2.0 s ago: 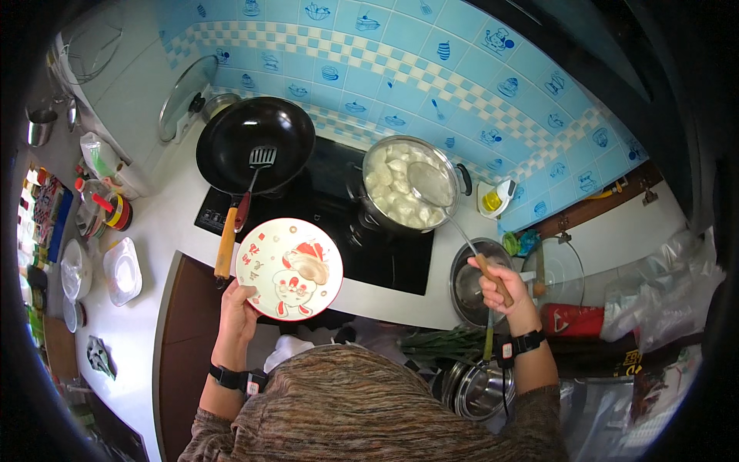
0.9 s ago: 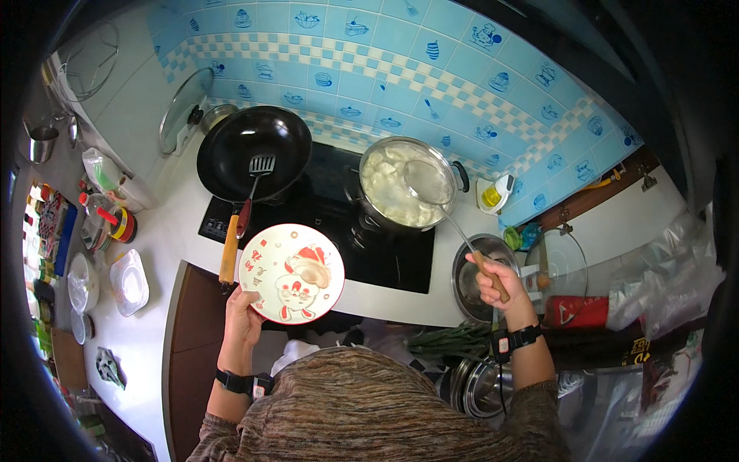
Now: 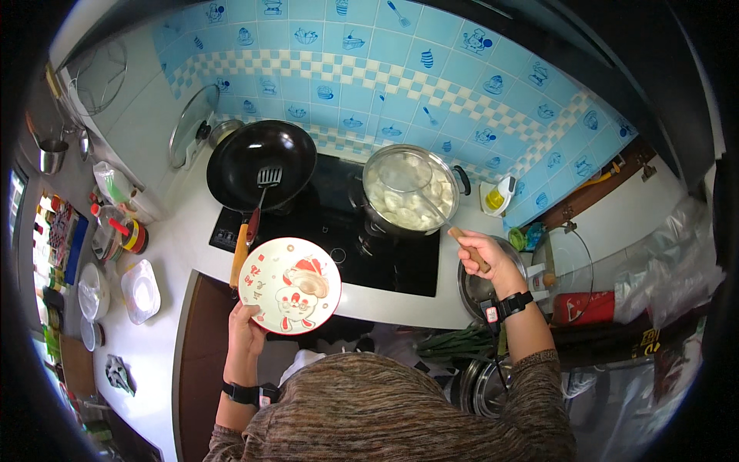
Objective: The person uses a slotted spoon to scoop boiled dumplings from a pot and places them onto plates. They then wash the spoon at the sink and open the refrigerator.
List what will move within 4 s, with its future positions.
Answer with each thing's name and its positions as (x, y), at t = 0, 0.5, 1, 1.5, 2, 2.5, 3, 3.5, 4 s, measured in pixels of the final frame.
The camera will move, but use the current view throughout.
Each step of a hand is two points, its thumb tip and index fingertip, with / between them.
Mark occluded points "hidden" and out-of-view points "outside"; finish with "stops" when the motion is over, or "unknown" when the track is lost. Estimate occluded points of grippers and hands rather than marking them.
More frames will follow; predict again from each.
white plate with red rabbit design: (289, 285) (296, 282) (299, 282) (289, 285) (294, 282) (301, 272) (297, 266) (298, 264) (300, 270)
mesh skimmer spoon with wooden handle: (433, 208) (449, 223) (440, 231) (429, 206) (449, 227) (459, 210) (457, 208) (457, 213) (458, 219)
left hand: (257, 308)/(259, 288) (262, 304)/(264, 283) (264, 302)/(267, 283) (256, 307)/(258, 288) (260, 303)/(263, 282) (264, 292)/(269, 272) stops
right hand: (462, 238)/(451, 233) (485, 263)/(468, 258) (485, 278)/(472, 270) (461, 242)/(451, 234) (483, 266)/(468, 261) (470, 285)/(480, 256) (461, 287)/(472, 260) (462, 289)/(474, 262) (461, 294)/(472, 269)

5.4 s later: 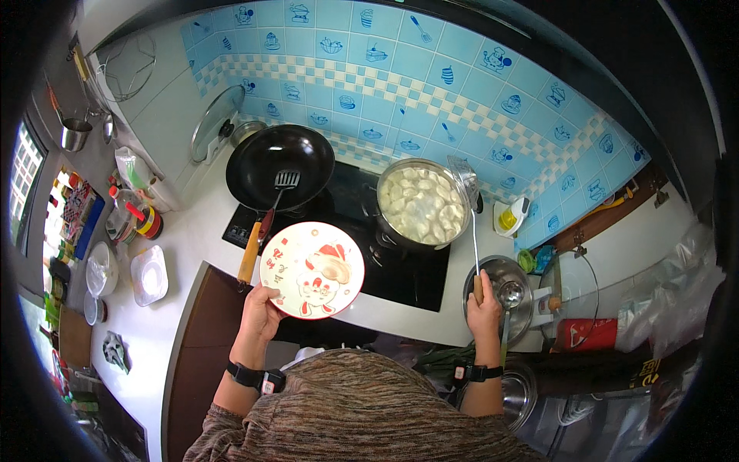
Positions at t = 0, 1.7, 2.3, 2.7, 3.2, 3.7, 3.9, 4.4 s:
mesh skimmer spoon with wooden handle: (473, 222) (447, 223) (443, 248) (438, 228) (455, 243) (431, 230) (442, 225) (451, 253)
right hand: (472, 296)/(485, 270) (475, 259)/(465, 248) (483, 300)/(475, 283) (464, 266)/(457, 252) (489, 292)/(479, 279) (456, 279)/(452, 260) (464, 263)/(457, 249) (481, 301)/(472, 286)

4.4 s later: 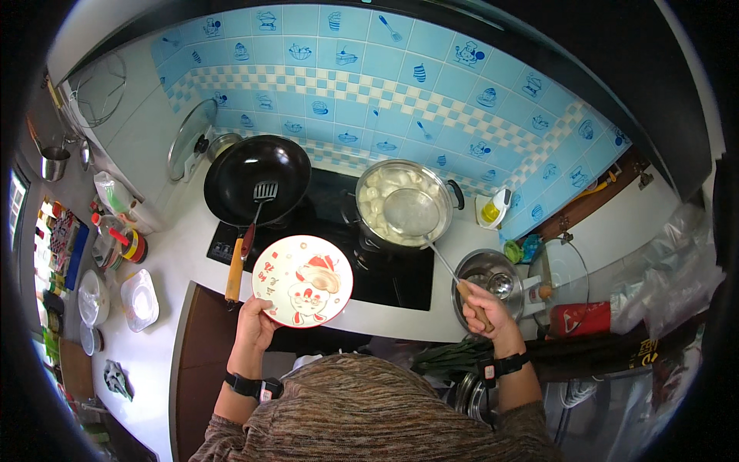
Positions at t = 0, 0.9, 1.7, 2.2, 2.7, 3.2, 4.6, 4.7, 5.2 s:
white plate with red rabbit design: (303, 282) (305, 282) (308, 302) (303, 285) (299, 280) (303, 279) (301, 274) stops
mesh skimmer spoon with wooden handle: (436, 252) (442, 239) (423, 223) (435, 248) (417, 227) (441, 244) (416, 238) (417, 230) (444, 238)
left hand: (268, 304)/(273, 285) (273, 307)/(276, 289) (279, 328)/(280, 310) (270, 307)/(276, 290) (265, 302)/(271, 287) (277, 309)/(282, 295) (275, 303)/(278, 289) stops
right hand: (472, 296)/(460, 282) (473, 279)/(460, 269) (449, 258)/(439, 247) (467, 295)/(459, 280) (437, 267)/(432, 254) (476, 285)/(463, 273) (453, 286)/(446, 268) (449, 272)/(441, 256) (479, 276)/(466, 267)

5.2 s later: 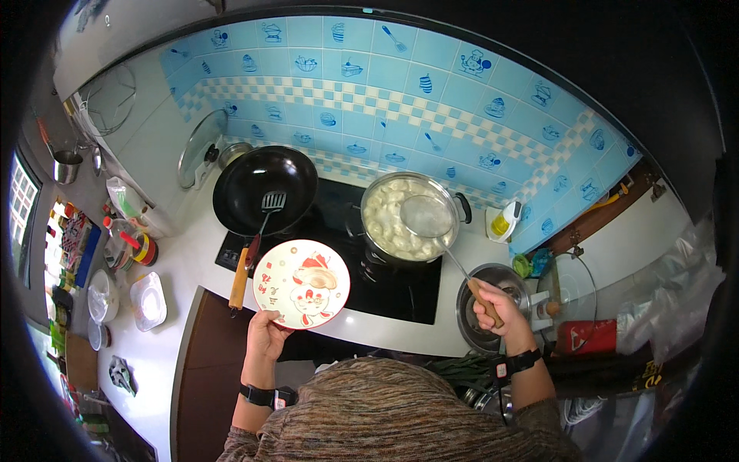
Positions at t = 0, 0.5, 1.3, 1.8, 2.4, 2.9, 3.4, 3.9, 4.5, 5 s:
mesh skimmer spoon with wooden handle: (448, 251) (419, 252) (461, 224) (463, 229) (465, 227) (465, 223) (466, 220) (465, 222) stops
right hand: (482, 289)/(470, 280) (454, 296)/(448, 280) (475, 304)/(484, 275) (473, 308)/(484, 283) (470, 307)/(480, 288) (469, 304)/(478, 288) (470, 304)/(477, 289) (468, 304)/(477, 288) (469, 302)/(477, 288) (470, 296)/(479, 282)

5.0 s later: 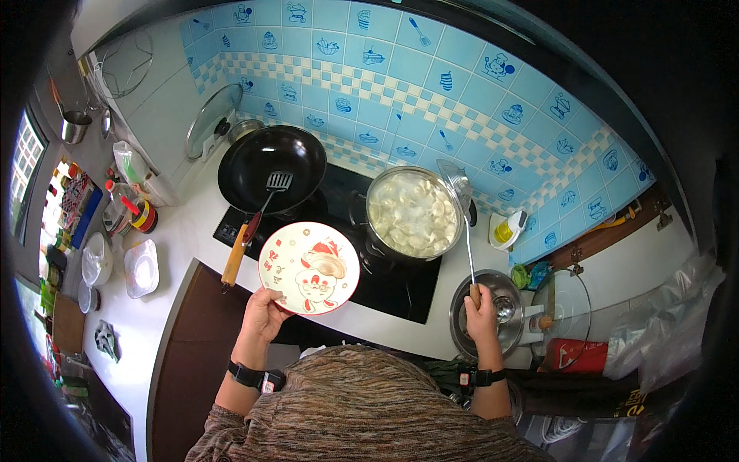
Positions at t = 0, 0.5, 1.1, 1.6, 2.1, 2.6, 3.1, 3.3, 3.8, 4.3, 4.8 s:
mesh skimmer spoon with wooden handle: (466, 225) (465, 225) (464, 226) (463, 226) (464, 225) (457, 228) (450, 235) (444, 241) (431, 247) stops
right hand: (468, 297)/(478, 285) (469, 294)/(478, 282) (467, 295)/(478, 280) (466, 294)/(477, 279) (466, 293)/(478, 278) (460, 295)/(471, 281) (463, 278)/(459, 273) (467, 274)/(458, 274) (458, 275)/(441, 275) (452, 277)/(435, 272) (455, 284)/(438, 277)

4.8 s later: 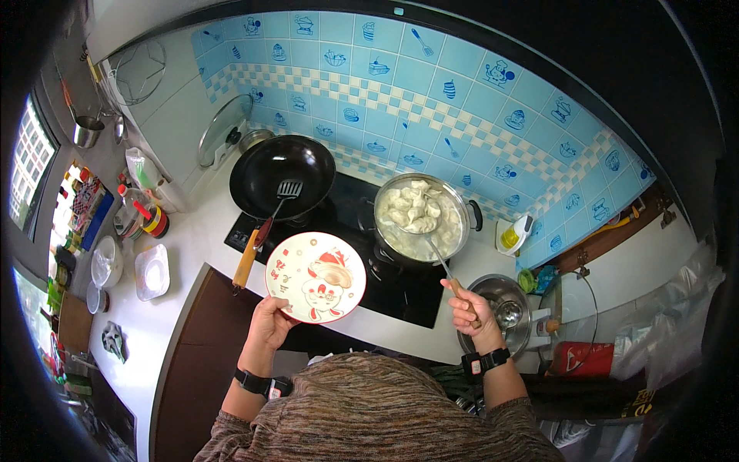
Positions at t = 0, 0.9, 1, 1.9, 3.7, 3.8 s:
white plate with red rabbit design: (315, 277) (320, 263) (321, 262) (327, 256) (341, 251) (342, 251)
mesh skimmer spoon with wooden handle: (434, 247) (446, 257) (448, 257) (456, 244) (452, 251) (452, 252)
scoop of boiled dumplings: (416, 207) (426, 217) (428, 217) (433, 200) (429, 209) (429, 208)
left hand: (284, 301)/(290, 287) (290, 291)/(300, 276) (292, 290)/(301, 274) (299, 280)/(307, 265) (314, 274)/(318, 260) (314, 273)/(318, 260)
right hand: (462, 288)/(445, 280) (474, 314)/(460, 300) (476, 318)/(461, 303) (490, 314)/(472, 295) (487, 326)/(470, 306) (487, 327)/(471, 306)

